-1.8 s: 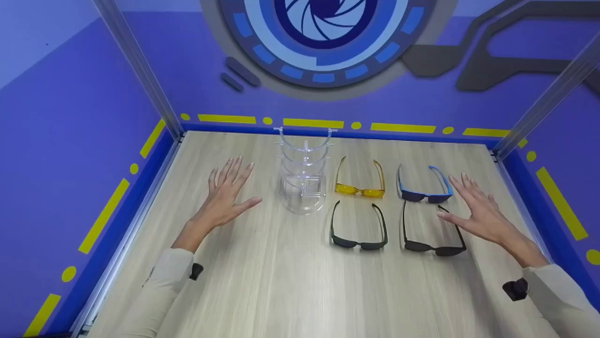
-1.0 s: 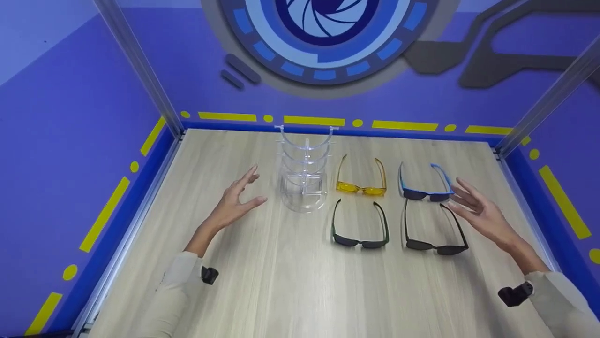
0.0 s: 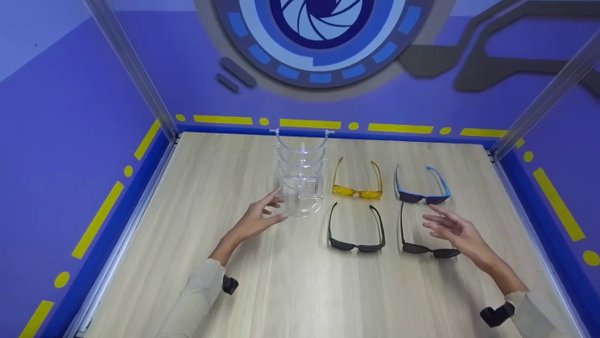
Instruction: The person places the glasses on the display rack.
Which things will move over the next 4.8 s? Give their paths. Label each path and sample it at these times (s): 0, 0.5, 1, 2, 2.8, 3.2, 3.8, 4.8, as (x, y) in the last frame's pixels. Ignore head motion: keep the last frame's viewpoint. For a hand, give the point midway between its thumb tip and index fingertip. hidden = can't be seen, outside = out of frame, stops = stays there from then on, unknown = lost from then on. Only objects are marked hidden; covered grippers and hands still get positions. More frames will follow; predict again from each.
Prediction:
dark green-framed sunglasses: (356, 246) (356, 246) (356, 246) (354, 246) (350, 250) (347, 247) (336, 243) (322, 237)
left hand: (287, 204) (305, 214) (323, 222) (330, 224) (331, 230) (325, 229) (312, 226) (296, 225)
right hand: (434, 220) (415, 226) (396, 236) (384, 240) (383, 245) (379, 241) (368, 236) (355, 228)

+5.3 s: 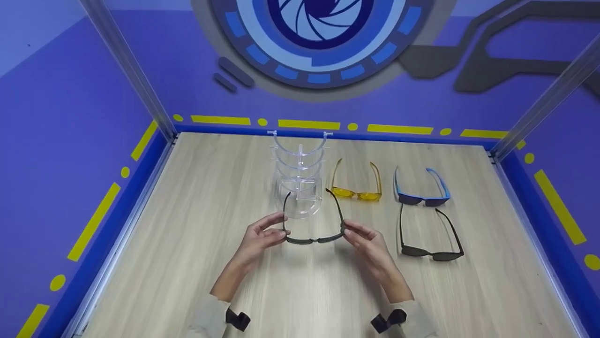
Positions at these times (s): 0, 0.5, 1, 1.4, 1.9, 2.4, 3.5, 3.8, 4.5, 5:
dark green-framed sunglasses: (314, 240) (306, 232) (301, 216) (299, 204) (298, 196) stops
left hand: (289, 227) (281, 220) (277, 206) (276, 196) (276, 188) (277, 188) (263, 207) (274, 216) (327, 224) (366, 230)
right hand: (347, 231) (340, 224) (333, 209) (330, 199) (329, 194) (328, 195) (351, 209) (372, 221) (437, 229) (469, 229)

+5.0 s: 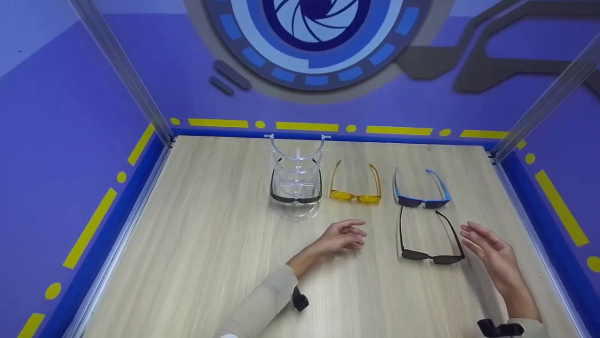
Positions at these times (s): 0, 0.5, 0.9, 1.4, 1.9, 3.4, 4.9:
black sunglasses: (431, 257) (431, 257) (431, 257) (431, 259) (429, 262) (377, 261) (336, 261)
left hand: (365, 233) (392, 233) (402, 235) (407, 239) (404, 239) (353, 238) (311, 240)
right hand: (470, 232) (472, 240) (462, 243) (459, 244) (460, 246) (412, 249) (370, 248)

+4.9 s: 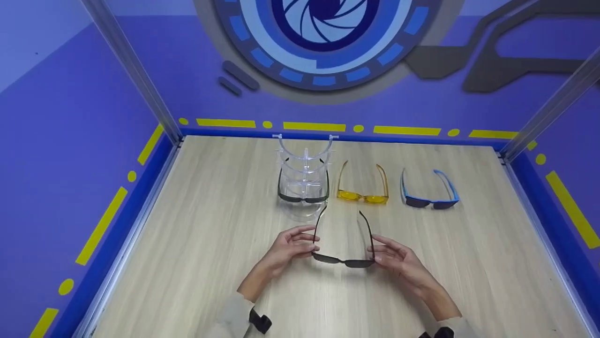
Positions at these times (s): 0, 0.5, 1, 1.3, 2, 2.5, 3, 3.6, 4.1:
black sunglasses: (343, 261) (335, 259) (333, 252) (328, 249) (324, 246) (326, 246) (319, 240) (313, 235) (310, 226)
left hand: (319, 240) (310, 240) (306, 233) (302, 233) (296, 233) (298, 233) (291, 228) (288, 224) (284, 216)
right hand: (377, 249) (369, 247) (367, 241) (364, 237) (359, 232) (362, 234) (354, 228) (349, 225) (343, 216)

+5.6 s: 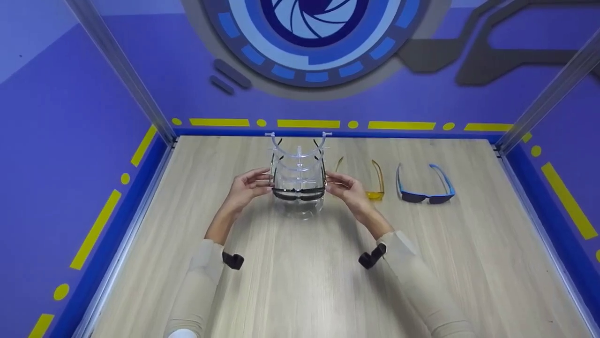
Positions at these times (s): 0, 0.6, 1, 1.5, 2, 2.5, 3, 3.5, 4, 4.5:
left hand: (274, 183) (275, 179) (275, 179) (274, 180) (266, 186) (267, 207) (287, 216) (316, 217) (338, 209) (341, 202)
right hand: (330, 184) (330, 179) (330, 182) (329, 181) (337, 187) (343, 201) (360, 204) (379, 206) (389, 208) (388, 205)

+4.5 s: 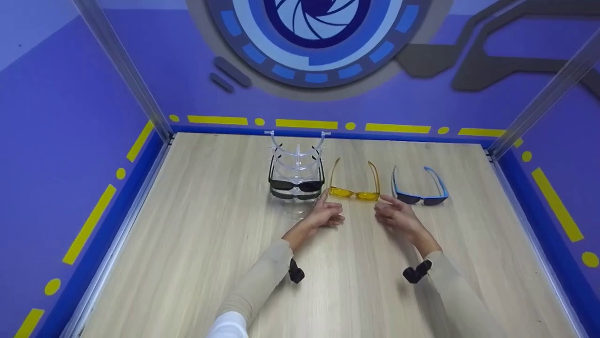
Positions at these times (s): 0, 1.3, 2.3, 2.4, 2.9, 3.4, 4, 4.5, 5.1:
yellow glasses: (354, 194) (357, 219) (356, 225) (356, 224) (360, 229) (365, 228) (371, 225) (363, 222) (357, 221)
left hand: (338, 202) (336, 224) (334, 214) (335, 213) (339, 216) (340, 215) (342, 211) (334, 205) (328, 204)
right hand: (383, 206) (389, 225) (386, 215) (385, 216) (390, 220) (395, 218) (405, 216) (398, 214) (395, 213)

